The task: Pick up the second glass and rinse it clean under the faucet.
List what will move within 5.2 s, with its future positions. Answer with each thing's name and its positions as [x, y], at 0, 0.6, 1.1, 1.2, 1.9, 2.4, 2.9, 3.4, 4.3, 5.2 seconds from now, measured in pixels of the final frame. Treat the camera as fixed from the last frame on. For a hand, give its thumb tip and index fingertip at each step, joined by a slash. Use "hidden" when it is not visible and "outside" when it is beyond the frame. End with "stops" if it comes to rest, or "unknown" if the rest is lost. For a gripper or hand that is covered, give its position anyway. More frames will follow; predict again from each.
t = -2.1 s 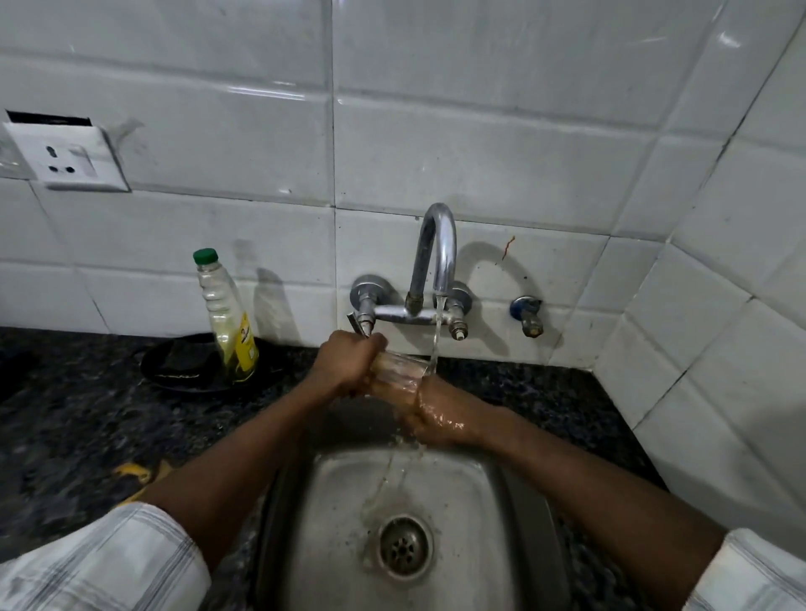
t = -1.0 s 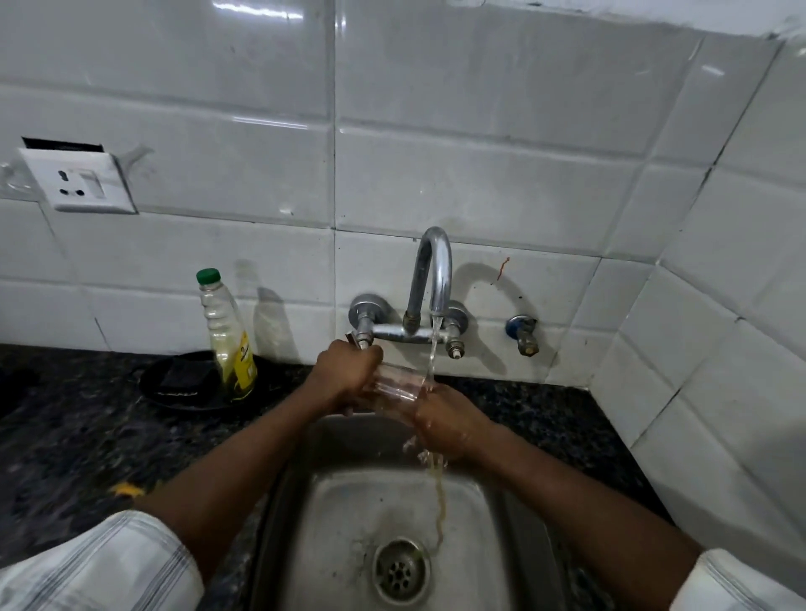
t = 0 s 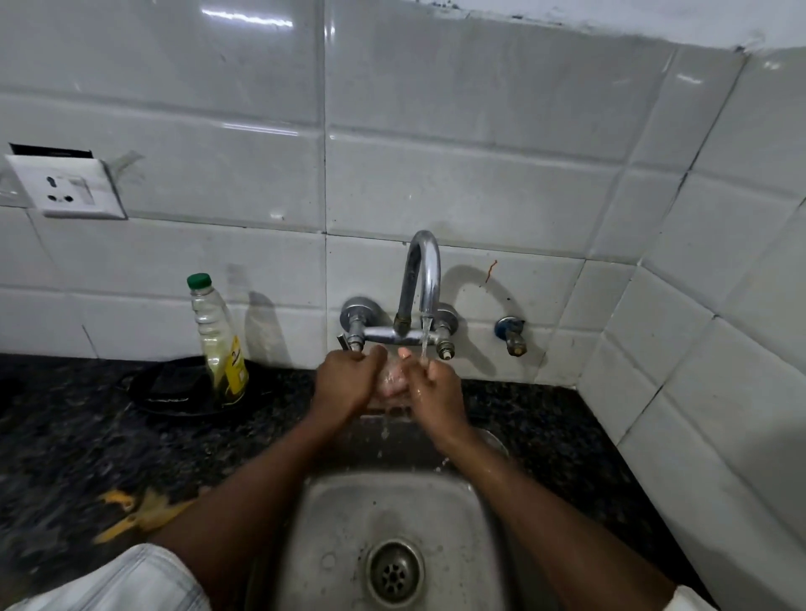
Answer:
clear drinking glass: [392, 382] [391, 379] [392, 384] [391, 386] [384, 377] [389, 370] [379, 372] [409, 389] [390, 384] [425, 403]
left hand: [378, 348]/[382, 369] [387, 345]/[381, 363] [377, 345]/[371, 371] [381, 346]/[374, 375] [369, 332]/[365, 370] [371, 334]/[371, 342] [358, 343]/[365, 369] [407, 338]/[387, 344] [360, 365]/[376, 385] [434, 347]/[419, 349]
right hand: [401, 349]/[392, 376] [428, 349]/[403, 375] [416, 353]/[397, 370] [420, 357]/[400, 375] [406, 361]/[394, 370] [410, 359]/[393, 362] [389, 371]/[381, 370] [425, 383]/[402, 384] [397, 376]/[392, 380] [432, 403]/[416, 392]

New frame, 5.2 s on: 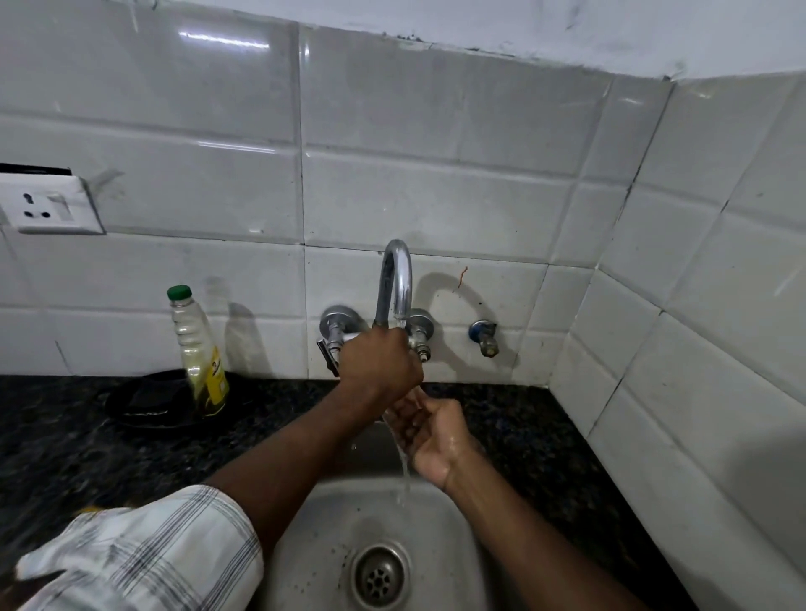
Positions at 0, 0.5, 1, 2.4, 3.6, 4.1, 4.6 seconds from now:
clear drinking glass: [403, 401] [377, 394] [372, 383] [376, 379] [392, 400] [388, 390] [391, 402]
left hand: [410, 348]/[396, 350] [367, 356]/[368, 373] [352, 343]/[354, 358] [357, 348]/[362, 370] [396, 348]/[394, 369] [398, 367]/[396, 370] [400, 355]/[395, 376]
right hand: [410, 400]/[394, 390] [392, 375]/[380, 383] [371, 434]/[349, 396] [389, 369]/[377, 377] [375, 429]/[383, 380] [375, 433]/[375, 396] [373, 427]/[387, 384]

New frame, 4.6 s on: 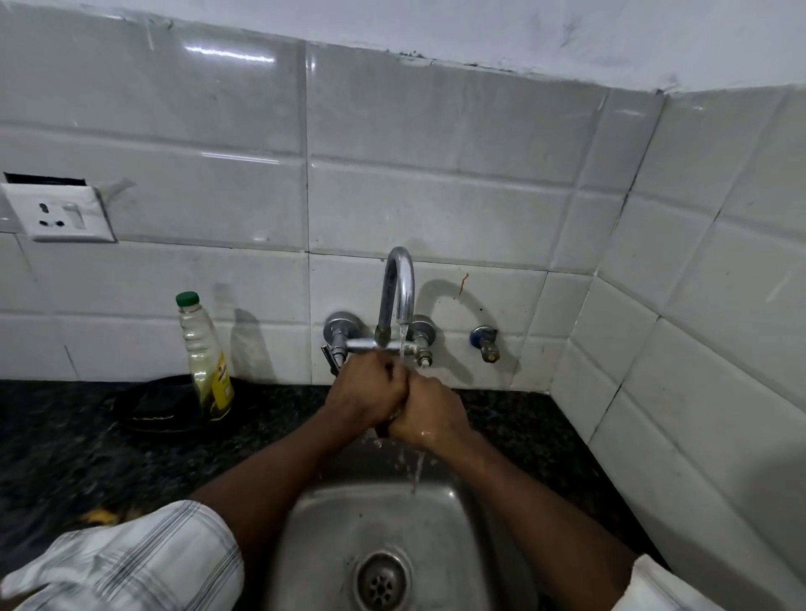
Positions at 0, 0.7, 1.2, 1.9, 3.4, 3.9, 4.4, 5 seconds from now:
clear drinking glass: [393, 406] [395, 405] [398, 402] [388, 395] [395, 386] [397, 411] [387, 408] [385, 401]
left hand: [402, 359]/[397, 380] [410, 361]/[398, 382] [374, 373]/[409, 407] [378, 351]/[381, 358] [384, 377]/[411, 390] [407, 355]/[386, 359] [341, 374]/[332, 387] [347, 373]/[354, 395]
right hand: [375, 430]/[389, 388] [377, 432]/[385, 398] [376, 375]/[406, 347] [378, 415]/[372, 357] [363, 383]/[423, 339] [414, 391]/[371, 407] [366, 413]/[391, 413] [368, 395]/[398, 406]

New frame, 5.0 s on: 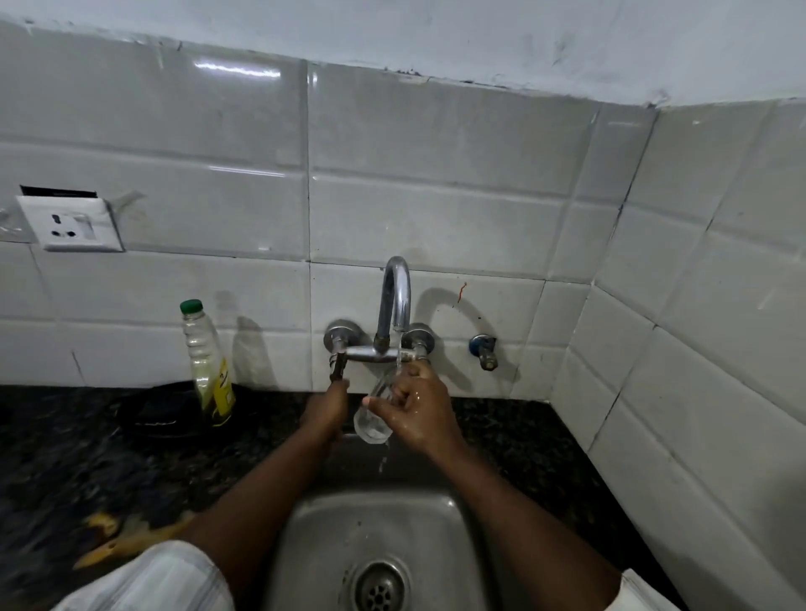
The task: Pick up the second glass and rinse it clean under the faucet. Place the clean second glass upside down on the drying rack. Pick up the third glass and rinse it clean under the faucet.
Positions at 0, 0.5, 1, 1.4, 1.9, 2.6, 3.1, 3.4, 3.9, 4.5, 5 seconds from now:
clear drinking glass: [382, 407] [378, 425] [286, 422] [117, 403] outside outside outside outside outside outside hidden
clear drinking glass: hidden hidden outside outside outside outside outside outside outside [288, 514] [380, 424]
left hand: [346, 379]/[353, 401] [371, 374]/[351, 391] [244, 380]/[234, 397] [14, 471]/outside outside outside outside outside outside/[8, 589] [218, 497]/[216, 530] [351, 367]/[330, 382]
right hand: [365, 401]/[395, 412] [355, 451]/[393, 408] [264, 443]/[286, 412] [78, 444]/[116, 413] outside outside outside outside outside/[59, 571] [238, 524]/[274, 469] [354, 421]/[382, 388]

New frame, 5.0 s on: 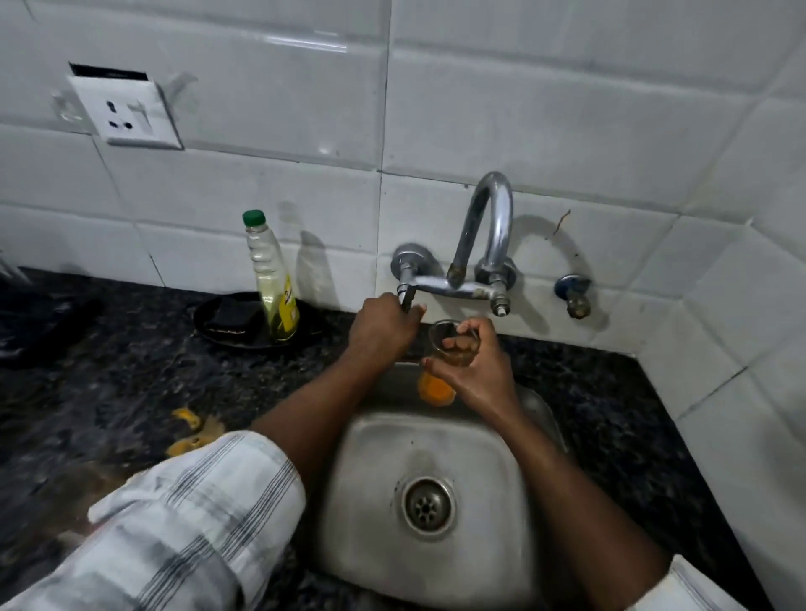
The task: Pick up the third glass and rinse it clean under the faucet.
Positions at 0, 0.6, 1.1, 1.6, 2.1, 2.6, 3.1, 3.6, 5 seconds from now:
clear drinking glass: [446, 363] [449, 360] [450, 370] [432, 371] [428, 365] [431, 353] [430, 358] [437, 348] [437, 351]
left hand: [422, 301]/[397, 315] [414, 285]/[406, 322] [427, 359]/[446, 378] [416, 342]/[422, 367] [412, 321]/[415, 339] [407, 316]/[414, 334] [412, 310]/[413, 341] [408, 309]/[415, 327] [425, 309]/[420, 332]
right hand: [422, 362]/[455, 329] [427, 356]/[466, 329] [440, 369]/[471, 337] [455, 399]/[413, 372] [435, 393]/[401, 365] [434, 380]/[413, 357] [442, 379]/[417, 360] [428, 380]/[405, 349] [430, 369]/[411, 355]

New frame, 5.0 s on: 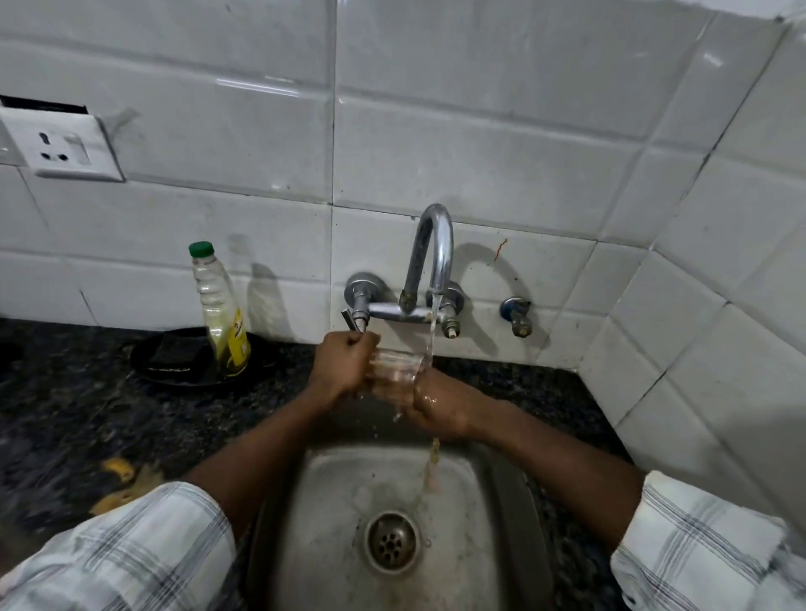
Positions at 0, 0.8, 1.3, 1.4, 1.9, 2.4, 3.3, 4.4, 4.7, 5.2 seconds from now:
left hand: [379, 334]/[375, 357] [378, 333]/[374, 362] [376, 325]/[379, 343] [374, 340]/[372, 362] [378, 311]/[377, 335] [372, 326]/[375, 349] [367, 324]/[378, 342] [373, 340]/[383, 356] [373, 337]/[379, 358] [381, 366]/[394, 394]
right hand: [386, 391]/[367, 379] [397, 393]/[368, 376] [390, 391]/[368, 367] [392, 389]/[373, 374] [385, 396]/[364, 363] [394, 386]/[369, 371] [382, 381]/[362, 361] [407, 395]/[381, 377] [409, 395]/[381, 380] [412, 379]/[401, 377]

